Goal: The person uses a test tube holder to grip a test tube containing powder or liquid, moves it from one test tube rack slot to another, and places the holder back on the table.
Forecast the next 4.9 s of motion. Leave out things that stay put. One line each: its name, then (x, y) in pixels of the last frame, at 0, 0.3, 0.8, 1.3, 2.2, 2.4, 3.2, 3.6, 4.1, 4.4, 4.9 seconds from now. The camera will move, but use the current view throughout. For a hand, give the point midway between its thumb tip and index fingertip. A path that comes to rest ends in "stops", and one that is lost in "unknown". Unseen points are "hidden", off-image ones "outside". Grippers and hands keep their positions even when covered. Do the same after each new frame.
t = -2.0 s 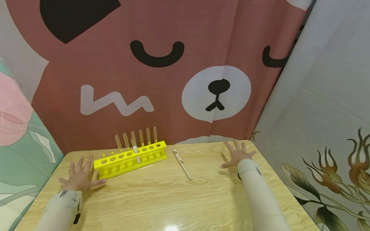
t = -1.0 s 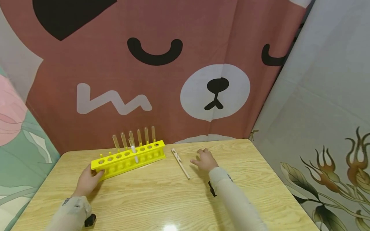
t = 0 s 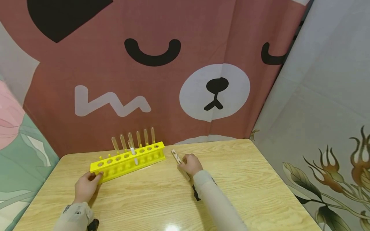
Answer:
wooden test tube holder: (179, 162) (179, 161) (180, 161) (181, 161) (179, 149) (176, 145) (159, 143) (152, 142) (147, 142) (145, 142) (141, 143)
right hand: (182, 164) (182, 165) (184, 165) (184, 164) (182, 152) (179, 149) (164, 146) (158, 145) (154, 145) (151, 146) (148, 147)

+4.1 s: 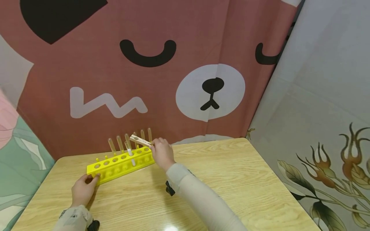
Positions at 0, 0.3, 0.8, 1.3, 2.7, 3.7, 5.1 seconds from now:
wooden test tube holder: (144, 142) (142, 143) (138, 144) (136, 145) (138, 146) stops
right hand: (151, 146) (149, 146) (145, 148) (143, 148) (145, 150) stops

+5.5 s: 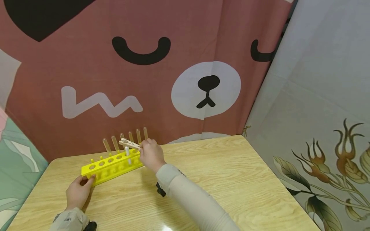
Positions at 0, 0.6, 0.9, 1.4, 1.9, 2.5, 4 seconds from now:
wooden test tube holder: (134, 146) (134, 142) (134, 141) (134, 138) (135, 134) (141, 132) (142, 140)
test tube with white powder: (127, 151) (127, 149) (126, 148) (126, 145) (126, 141) (132, 137) (135, 147)
right hand: (141, 149) (140, 145) (140, 144) (140, 141) (141, 138) (147, 134) (147, 143)

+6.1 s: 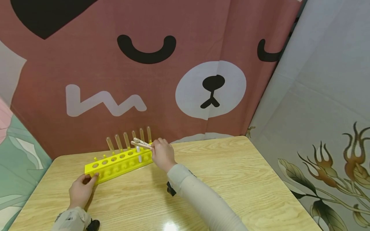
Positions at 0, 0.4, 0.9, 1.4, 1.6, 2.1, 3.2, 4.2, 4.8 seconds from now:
wooden test tube holder: (146, 145) (146, 145) (145, 143) (144, 141) (145, 140) (150, 138) (162, 140) (171, 146) (173, 149)
right hand: (152, 148) (152, 148) (152, 146) (151, 145) (152, 144) (156, 141) (167, 143) (174, 150) (177, 153)

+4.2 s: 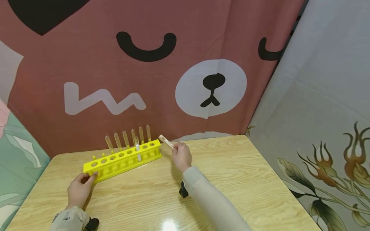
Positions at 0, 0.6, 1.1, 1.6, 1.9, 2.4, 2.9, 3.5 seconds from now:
wooden test tube holder: (171, 145) (173, 148) (173, 153) (173, 155) (173, 156) (173, 157) stops
right hand: (174, 148) (177, 152) (177, 156) (177, 157) (176, 158) (177, 160) stops

